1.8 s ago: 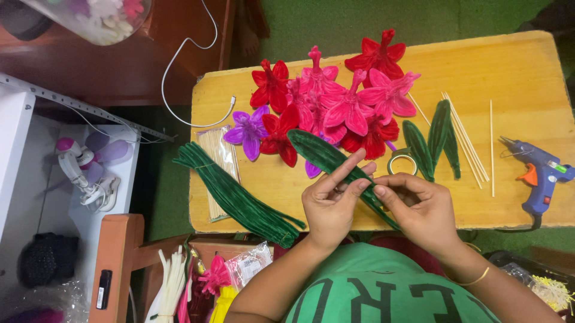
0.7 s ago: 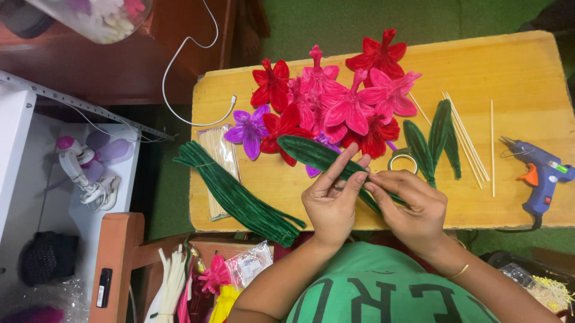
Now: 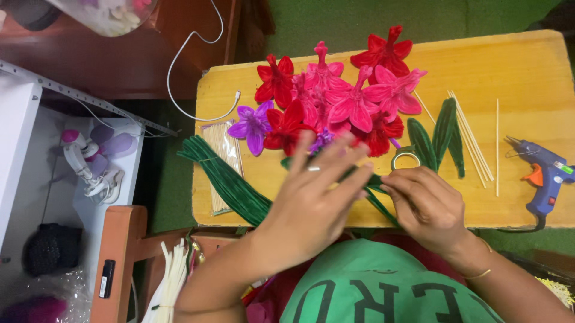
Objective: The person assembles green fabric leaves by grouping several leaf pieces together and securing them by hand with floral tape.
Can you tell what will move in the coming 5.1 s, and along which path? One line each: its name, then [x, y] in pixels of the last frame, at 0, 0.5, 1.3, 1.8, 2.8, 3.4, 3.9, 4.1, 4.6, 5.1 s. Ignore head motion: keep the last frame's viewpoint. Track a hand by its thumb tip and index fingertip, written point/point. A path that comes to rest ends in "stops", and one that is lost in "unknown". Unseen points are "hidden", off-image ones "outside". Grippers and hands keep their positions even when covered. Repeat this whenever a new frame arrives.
green pipe-cleaner leaf: [346, 175] [357, 190] [357, 192] [357, 192] [362, 229] [302, 207] [372, 164] [380, 170] [395, 193] [407, 173]
left hand: [364, 190]/[369, 170] [368, 199]/[372, 201] [366, 195]/[366, 201] [372, 187]/[369, 190] [382, 222]/[386, 226] [374, 213]/[368, 214] [396, 217]/[396, 202] [380, 210]/[381, 211] [379, 230]/[372, 248] [385, 218]/[383, 220]
right hand: [384, 184]/[386, 181] [381, 187]/[379, 195] [404, 206]/[390, 197] [384, 196]/[389, 196] [395, 222]/[396, 226] [383, 211]/[396, 197] [395, 233]/[399, 225] [382, 249]/[396, 220] [379, 176]/[388, 173] [389, 205]/[378, 193]

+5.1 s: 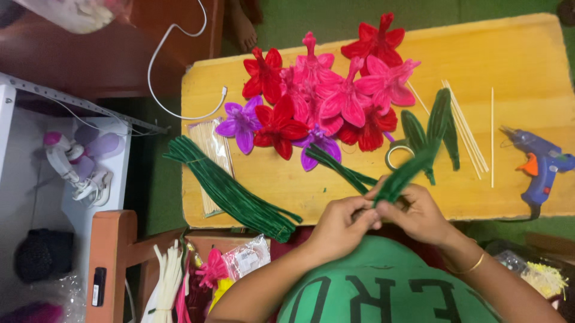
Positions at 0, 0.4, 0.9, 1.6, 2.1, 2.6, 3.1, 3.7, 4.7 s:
green pipe-cleaner leaf: [404, 174] [415, 135] [420, 142] stops
green pipe cleaner: hidden [374, 204] [357, 189] [301, 188] [330, 196] [357, 200] [346, 186] [318, 175] [306, 157]
green pipe cleaner: hidden hidden [361, 190] [357, 174] [394, 236] [401, 240] [391, 210] [375, 169] [388, 178]
left hand: [382, 216]/[379, 218] [353, 208]/[354, 197] [348, 183]/[343, 169] [266, 157]/[275, 156] [344, 165]/[346, 161] [384, 181]/[387, 171] [367, 167]/[363, 164] [314, 140]/[313, 142] [255, 141]/[260, 125]
right hand: [385, 202]/[374, 189] [408, 162]/[426, 144] [373, 201]/[368, 194] [426, 184]/[423, 176] [434, 157]/[430, 147] [379, 194]/[387, 186] [387, 206]/[392, 185] [405, 196]/[418, 194] [397, 196]/[384, 190]

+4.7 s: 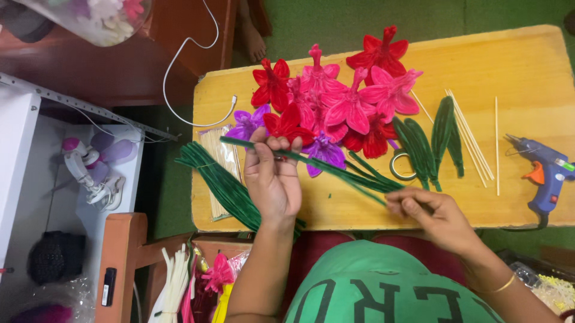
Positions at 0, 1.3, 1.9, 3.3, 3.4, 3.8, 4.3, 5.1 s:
green pipe cleaner: [310, 161] [310, 177] [354, 176] [375, 206] [371, 189] [360, 179] [335, 194] [327, 197]
left hand: [261, 146]/[266, 131] [243, 168]/[247, 158] [268, 171]/[272, 163] [336, 159]/[336, 159] [322, 155]/[322, 155] [311, 153]/[312, 156] [347, 217]/[363, 196] [338, 183]/[328, 182]
right hand: [400, 201]/[387, 196] [408, 187]/[402, 179] [460, 140]/[447, 147] [394, 213]/[395, 194] [399, 214]/[400, 195] [397, 207]/[406, 202] [374, 218]/[383, 205] [378, 183]/[381, 169]

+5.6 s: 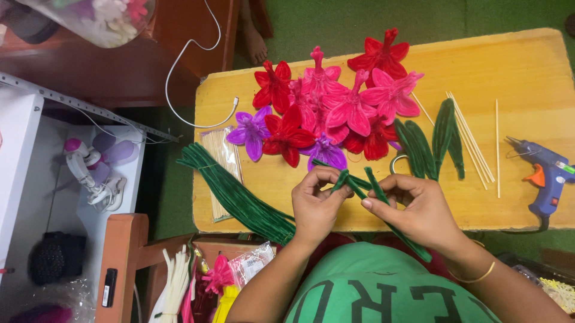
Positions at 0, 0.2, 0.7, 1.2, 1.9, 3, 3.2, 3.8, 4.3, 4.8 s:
green pipe cleaner: [340, 182] [348, 189] [342, 202] [354, 203] [373, 204] [358, 212] [360, 218] [361, 214] [319, 188] [385, 192]
green pipe cleaner: [395, 226] [388, 216] [415, 168] [436, 160] [416, 153] [424, 239] [408, 233] [432, 252] [390, 177] [416, 209]
left hand: [353, 183]/[340, 183] [359, 188]/[349, 187] [365, 198]/[360, 199] [388, 194]/[382, 177] [380, 200]/[383, 205] [381, 217]/[382, 222] [381, 217]/[382, 222] [385, 212]/[384, 214] [385, 205]/[387, 192] [388, 203]/[388, 204]
right hand: [366, 204]/[369, 195] [362, 200]/[363, 184] [461, 133]/[465, 144] [475, 112]/[482, 138] [394, 188]/[383, 171] [402, 219]/[389, 208] [394, 218]/[396, 211] [407, 213]/[392, 204] [388, 203]/[398, 202] [398, 209]/[398, 204]

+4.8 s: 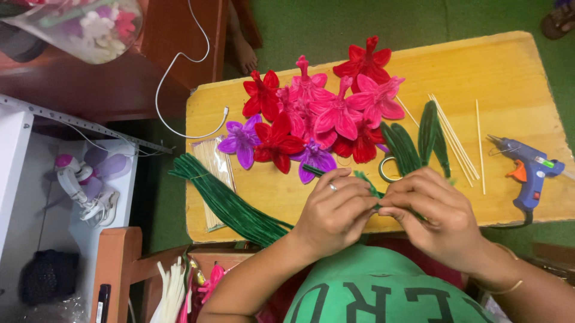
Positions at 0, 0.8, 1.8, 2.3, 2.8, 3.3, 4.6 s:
green pipe cleaner: [370, 191] [364, 224] [379, 190] [339, 165] [332, 166] [328, 167] [351, 195]
green pipe cleaner: [374, 196] [368, 224] [381, 190] [341, 163] [334, 164] [329, 165] [353, 195]
left hand: [374, 201]/[373, 203] [382, 201]/[360, 193] [380, 219]/[401, 207] [367, 189]/[374, 169] [368, 186]/[362, 163] [363, 182]/[356, 159] [369, 198]/[362, 212]
right hand: [383, 207]/[383, 202] [389, 195]/[377, 185] [388, 133]/[382, 132] [381, 196]/[381, 185] [379, 190]/[375, 186] [370, 189]/[368, 186] [392, 196]/[394, 192]

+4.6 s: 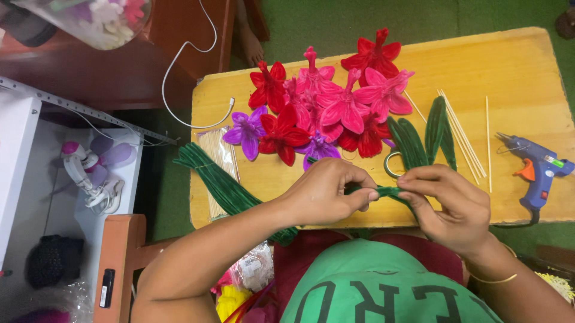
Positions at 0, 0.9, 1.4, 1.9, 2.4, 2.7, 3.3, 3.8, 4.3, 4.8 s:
green pipe cleaner: [358, 188] [357, 194] [301, 203] [360, 234] [371, 230] [377, 208] [388, 169] [403, 189] [399, 173] [423, 143]
green pipe cleaner: [359, 188] [357, 194] [301, 203] [360, 234] [371, 230] [378, 208] [391, 169] [405, 190] [400, 174] [425, 143]
left hand: [376, 192]/[369, 206] [368, 191]/[368, 192] [381, 211]/[376, 217] [388, 215]/[389, 221] [384, 219]/[379, 229] [383, 198]/[385, 185] [382, 212]/[376, 218] [383, 224]/[373, 232] [382, 204]/[366, 213] [364, 196]/[368, 187]
right hand: [400, 190]/[402, 186] [379, 195]/[380, 193] [383, 213]/[383, 214] [396, 211]/[399, 206] [396, 221]/[406, 217] [399, 197]/[427, 203] [384, 227]/[387, 183] [400, 161]/[413, 164] [456, 129]/[448, 130] [416, 148]/[430, 144]

